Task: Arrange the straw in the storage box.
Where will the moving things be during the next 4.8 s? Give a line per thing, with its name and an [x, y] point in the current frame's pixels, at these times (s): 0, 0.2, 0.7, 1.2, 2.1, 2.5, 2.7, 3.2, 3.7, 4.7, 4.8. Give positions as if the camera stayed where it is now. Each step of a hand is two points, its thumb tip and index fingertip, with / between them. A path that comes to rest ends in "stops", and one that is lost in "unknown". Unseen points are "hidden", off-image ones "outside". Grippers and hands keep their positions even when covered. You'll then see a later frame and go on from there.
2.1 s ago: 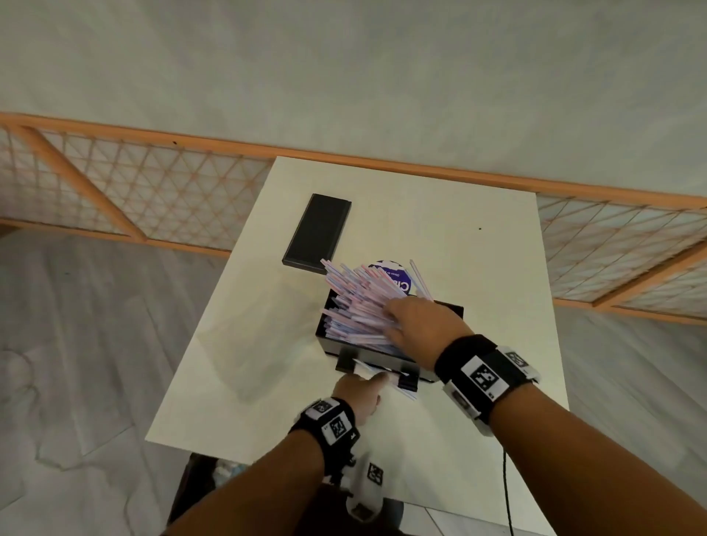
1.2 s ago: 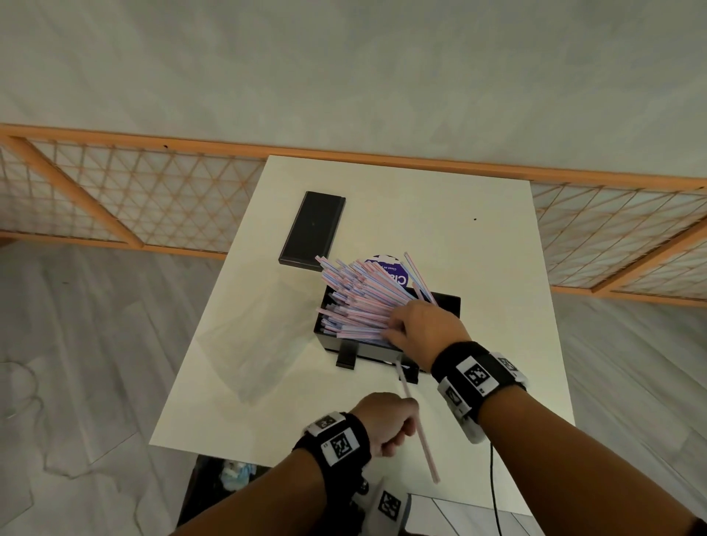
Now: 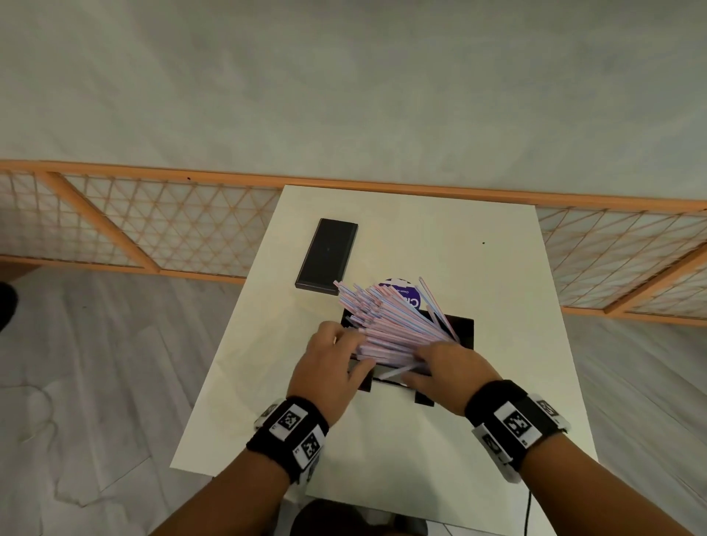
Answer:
left hand: [372, 359]/[366, 339] [395, 391]/[385, 362] [392, 366]/[390, 367] [372, 357]/[373, 356] [370, 347]/[371, 353] [370, 348]/[369, 344] [370, 348]/[368, 336] [375, 345]/[371, 346] [359, 326]/[337, 300] [376, 362]/[384, 352] [374, 360]/[379, 356]
right hand: [402, 374]/[421, 373] [403, 370]/[417, 371] [396, 370]/[412, 369] [409, 376]/[403, 362] [391, 386]/[402, 363] [398, 378]/[407, 359] [407, 368]/[403, 349] [414, 355]/[414, 339] [402, 330]/[411, 334] [383, 361]/[398, 362] [385, 371]/[399, 363]

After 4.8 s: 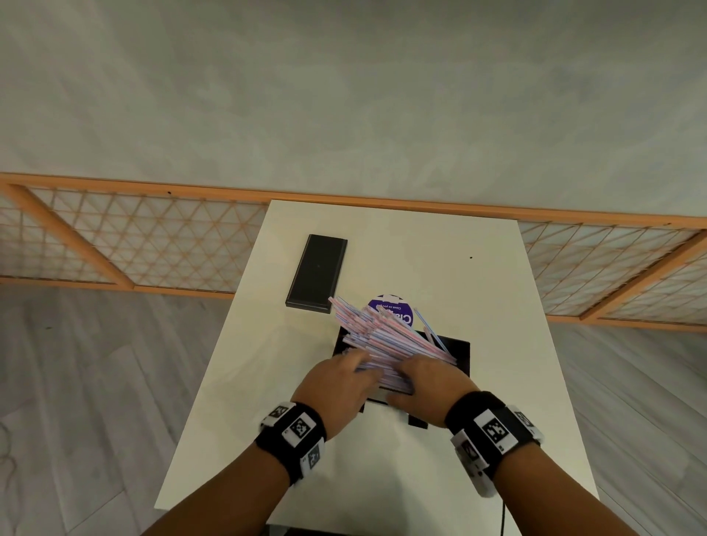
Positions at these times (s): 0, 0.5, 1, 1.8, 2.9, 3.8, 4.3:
left hand: [375, 384]/[379, 379] [378, 380]/[381, 373] [378, 381]/[381, 370] [375, 380]/[369, 380] [383, 388]/[373, 383] stops
right hand: [387, 395]/[399, 385] [390, 404]/[396, 377] [391, 404]/[396, 379] [407, 407]/[413, 400] [385, 419]/[391, 394] [396, 407]/[401, 391] [385, 417]/[389, 390]

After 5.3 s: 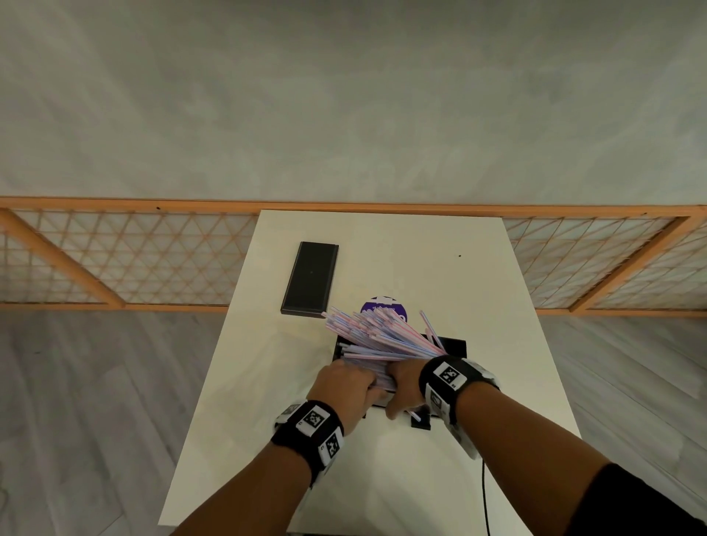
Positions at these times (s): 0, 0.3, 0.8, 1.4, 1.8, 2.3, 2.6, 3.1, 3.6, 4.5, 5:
bundle of pink and blue striped straws: [379, 341] [383, 343] [384, 346] [387, 351] [388, 355] [370, 338] [375, 338] [381, 349] [382, 345] [388, 351] [386, 352]
left hand: [382, 385]/[369, 384] [384, 386]/[370, 383] [386, 383]/[375, 385] [386, 395]/[381, 383] [367, 374]/[364, 372] [380, 388]/[361, 357] [381, 394]/[361, 359] [340, 340]/[331, 335] [344, 348]/[342, 353] [372, 376]/[372, 381] [374, 373]/[368, 385]
right hand: [387, 416]/[390, 392] [389, 403]/[390, 376] [410, 390]/[402, 382] [415, 332]/[418, 323] [417, 310]/[422, 317] [363, 356]/[363, 357] [361, 364]/[360, 358] [400, 378]/[404, 380] [378, 366]/[381, 374] [407, 399]/[410, 368] [403, 405]/[409, 369]

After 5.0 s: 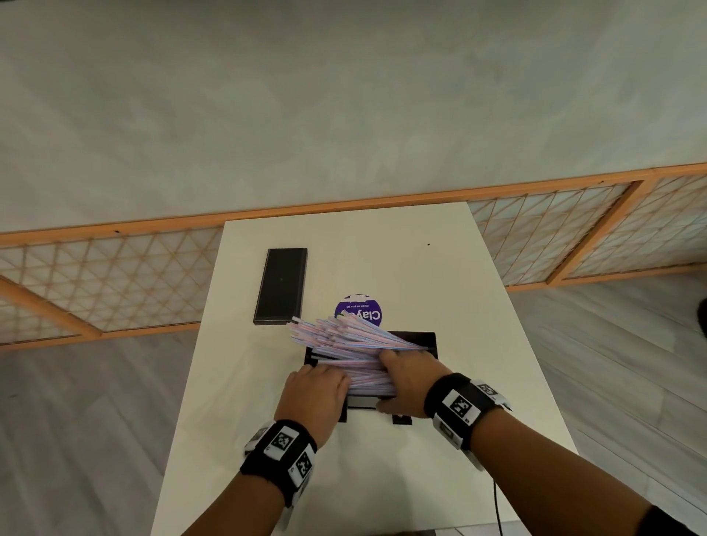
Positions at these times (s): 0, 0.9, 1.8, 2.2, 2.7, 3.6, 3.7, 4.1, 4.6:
bundle of pink and blue striped straws: [357, 353] [345, 366] [340, 366] [349, 370] [354, 368] [347, 366] stops
left hand: [346, 375]/[342, 387] [308, 389]/[308, 393] [231, 338]/[240, 341] [284, 372]/[291, 375] [336, 377]/[333, 368] [321, 380]/[320, 372] [323, 381]/[321, 373] [321, 382]/[313, 375] [317, 396]/[317, 394]
right hand: [377, 403]/[382, 365] [372, 359]/[377, 359] [358, 386]/[367, 386] [401, 389]/[406, 390] [395, 384]/[397, 389] [367, 381]/[369, 376] [377, 375]/[378, 368] [366, 363]/[366, 337] [369, 327]/[375, 327]

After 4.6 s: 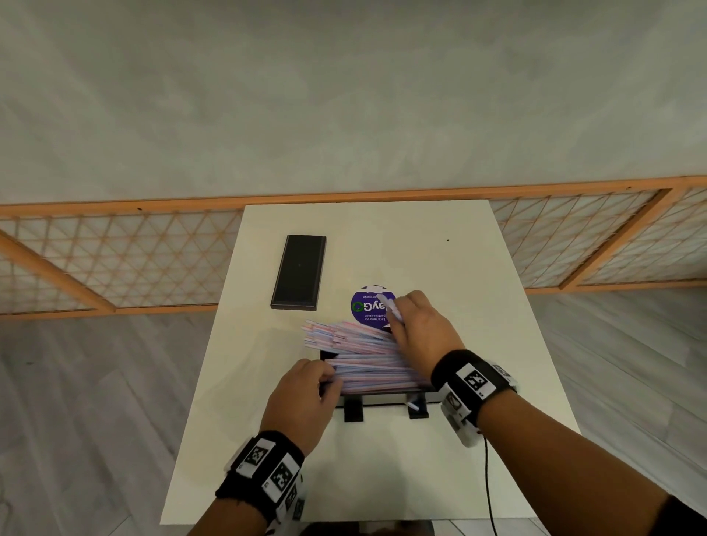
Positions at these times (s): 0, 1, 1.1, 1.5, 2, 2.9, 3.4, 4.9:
left hand: [337, 380]/[336, 378] [372, 399]/[366, 361] [371, 397]/[369, 364] [366, 380]/[366, 375] [359, 390]/[362, 375] [352, 388]/[356, 379] [353, 378]/[354, 372] [348, 331]/[327, 308]
right hand: [391, 316]/[397, 317] [395, 373]/[388, 361] [394, 374]/[382, 364] [388, 353]/[395, 351] [383, 358]/[383, 357] [381, 367]/[383, 364] [395, 358]/[392, 353] [378, 346]/[376, 336]

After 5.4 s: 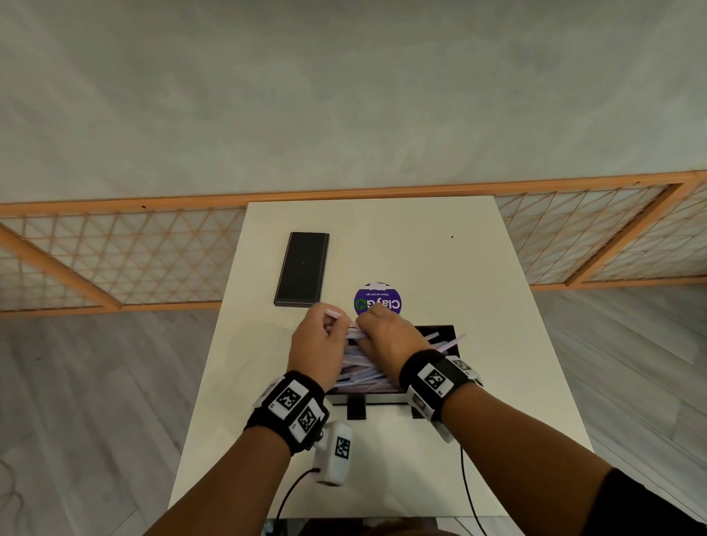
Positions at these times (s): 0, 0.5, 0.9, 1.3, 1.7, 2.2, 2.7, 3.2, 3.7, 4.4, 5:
bundle of pink and blue striped straws: [360, 364] [354, 364] [352, 361] [381, 362] [385, 358] [381, 361] [380, 363] [386, 364] [380, 368] [382, 366] [394, 366]
left hand: [343, 319]/[345, 318] [306, 314]/[310, 315] [330, 347]/[316, 347] [347, 353]/[327, 337] [372, 384]/[360, 358] [376, 392]/[361, 363] [376, 392]/[360, 364] [357, 360]/[352, 344] [314, 343]/[322, 339] [324, 349]/[333, 346] [371, 343]/[380, 325]
right hand: [361, 338]/[364, 335] [352, 330]/[350, 322] [358, 373]/[356, 341] [427, 375]/[428, 366] [384, 404]/[390, 360] [385, 407]/[381, 359] [397, 403]/[396, 367] [422, 376]/[420, 376] [431, 360]/[426, 351] [409, 381]/[418, 396] [412, 389]/[414, 394]

